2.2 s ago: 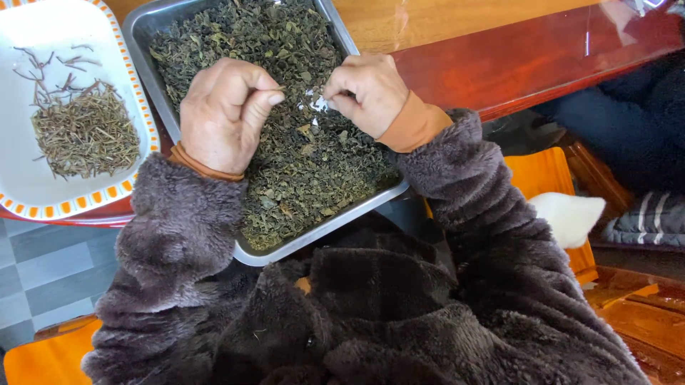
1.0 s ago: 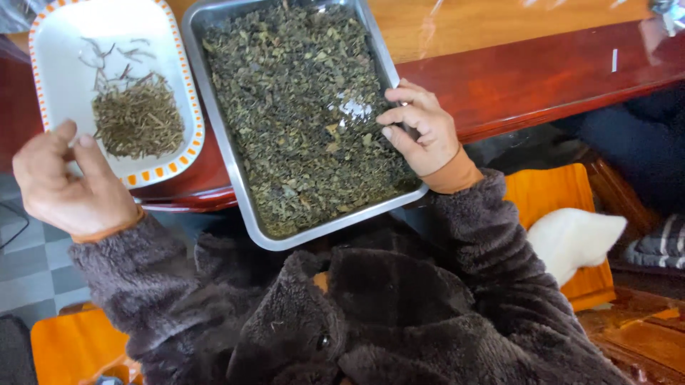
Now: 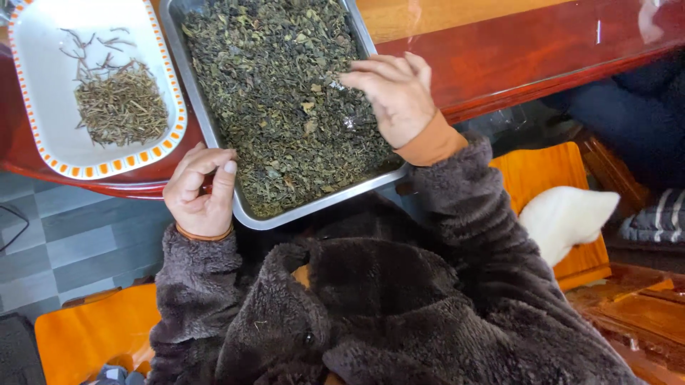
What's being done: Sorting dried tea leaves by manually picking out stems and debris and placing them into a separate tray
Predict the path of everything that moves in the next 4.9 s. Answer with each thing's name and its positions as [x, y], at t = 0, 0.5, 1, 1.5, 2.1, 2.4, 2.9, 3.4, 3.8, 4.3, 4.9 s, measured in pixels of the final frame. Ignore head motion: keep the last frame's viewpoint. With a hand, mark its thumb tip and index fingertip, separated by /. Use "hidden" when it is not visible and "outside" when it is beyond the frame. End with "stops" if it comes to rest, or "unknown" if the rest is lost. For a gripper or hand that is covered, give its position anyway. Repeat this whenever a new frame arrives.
left hand: [231, 160]/[229, 157] [226, 160]/[224, 153] [239, 167]/[236, 150] [238, 169]/[236, 154] [251, 120]/[254, 122] [297, 120]/[294, 120] [289, 99]/[281, 111] [266, 99]/[272, 99] [258, 96]/[267, 105] [238, 86]/[250, 116] [251, 98]/[252, 104]
right hand: [370, 87]/[343, 81] [386, 118]/[358, 98] [343, 114]/[292, 122] [352, 89]/[326, 100] [316, 101]/[319, 106] [326, 100]/[320, 105] [325, 99]/[321, 104] [318, 113]/[317, 113] [315, 115]/[317, 118] [305, 165]/[300, 144] [306, 143]/[301, 139]

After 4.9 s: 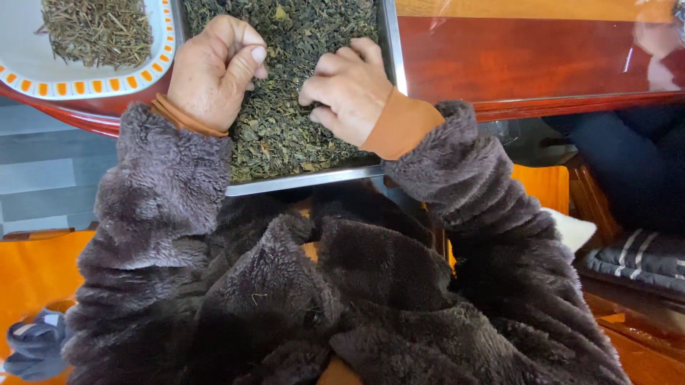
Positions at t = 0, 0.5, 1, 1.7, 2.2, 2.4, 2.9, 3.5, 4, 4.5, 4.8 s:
left hand: [259, 46]/[259, 54] [253, 38]/[256, 80] [259, 42]/[260, 77] [267, 57]/[271, 61] [270, 59]/[273, 66] [269, 59]/[270, 67] [269, 58]/[271, 67] [269, 57]/[268, 78] [271, 61]/[268, 81] [277, 73]/[277, 72] [286, 83]/[281, 78]
right hand: [310, 113]/[305, 107] [309, 87]/[308, 95] [291, 124]/[284, 112] [317, 78]/[308, 76] [336, 50]/[345, 42] [354, 36]/[353, 41] [311, 71]/[308, 62] [315, 56]/[316, 68] [314, 63]/[316, 69] [308, 56]/[298, 59] [303, 60]/[292, 63]

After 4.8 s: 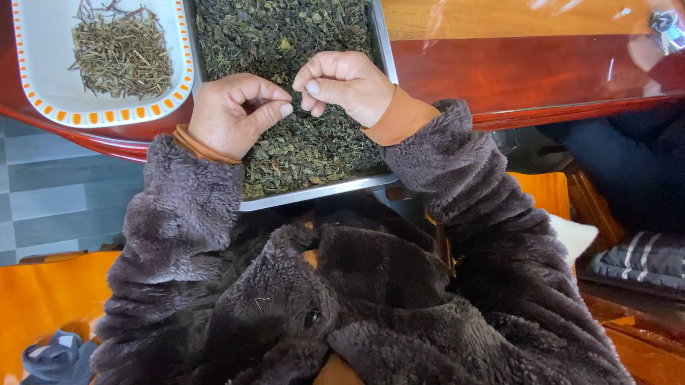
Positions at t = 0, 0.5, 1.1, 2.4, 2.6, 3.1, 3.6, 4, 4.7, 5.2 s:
left hand: [292, 105]/[287, 100] [293, 108]/[287, 110] [291, 111]/[287, 109] [284, 106]/[293, 100] [285, 104]/[289, 99] [288, 107]/[292, 102] [288, 107]/[292, 102] [291, 109]/[294, 103] [293, 109]/[297, 103] [298, 123]/[303, 100]
right hand: [307, 83]/[297, 87] [324, 102]/[327, 92] [328, 103]/[334, 102] [341, 91]/[339, 81] [350, 91]/[344, 101] [338, 93]/[339, 99] [330, 94]/[331, 97] [339, 91]/[335, 92] [335, 88]/[328, 93] [299, 111]/[305, 118]

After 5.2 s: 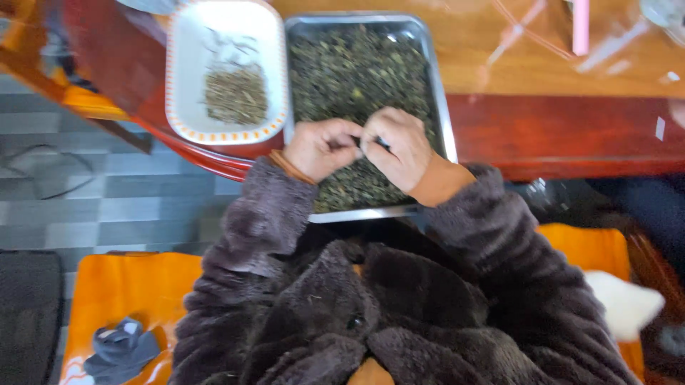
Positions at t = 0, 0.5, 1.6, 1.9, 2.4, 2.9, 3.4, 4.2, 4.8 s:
left hand: [359, 153]/[365, 135] [362, 145]/[369, 135] [198, 71]/[194, 74] [167, 56]/[169, 46] [317, 127]/[323, 121] [314, 134]/[333, 117] stops
right hand: [363, 142]/[368, 148] [362, 145]/[364, 147] [418, 146]/[424, 145] [417, 144]/[422, 145] [379, 148]/[377, 146] [365, 142]/[351, 142] [375, 106]/[374, 112] [400, 136]/[391, 147] [392, 148]/[387, 150]

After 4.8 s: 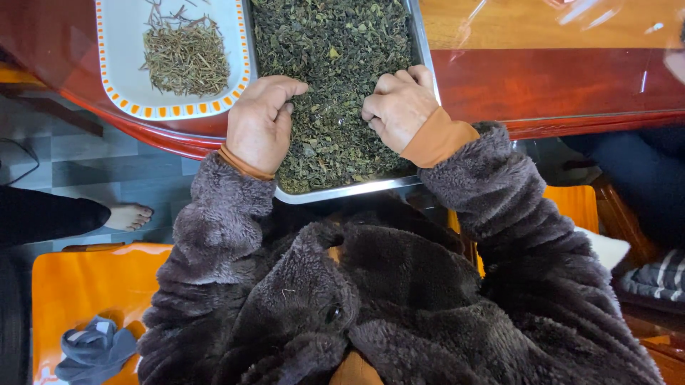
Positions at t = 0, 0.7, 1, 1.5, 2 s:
left hand: [281, 105]/[305, 88] [291, 108]/[307, 90] [296, 109]/[307, 93] [344, 121]/[352, 108] [343, 119]/[335, 121]
right hand: [373, 118]/[368, 121] [374, 104]/[372, 109] [373, 103]/[374, 109] [349, 110]/[347, 125] [363, 114]/[354, 109]

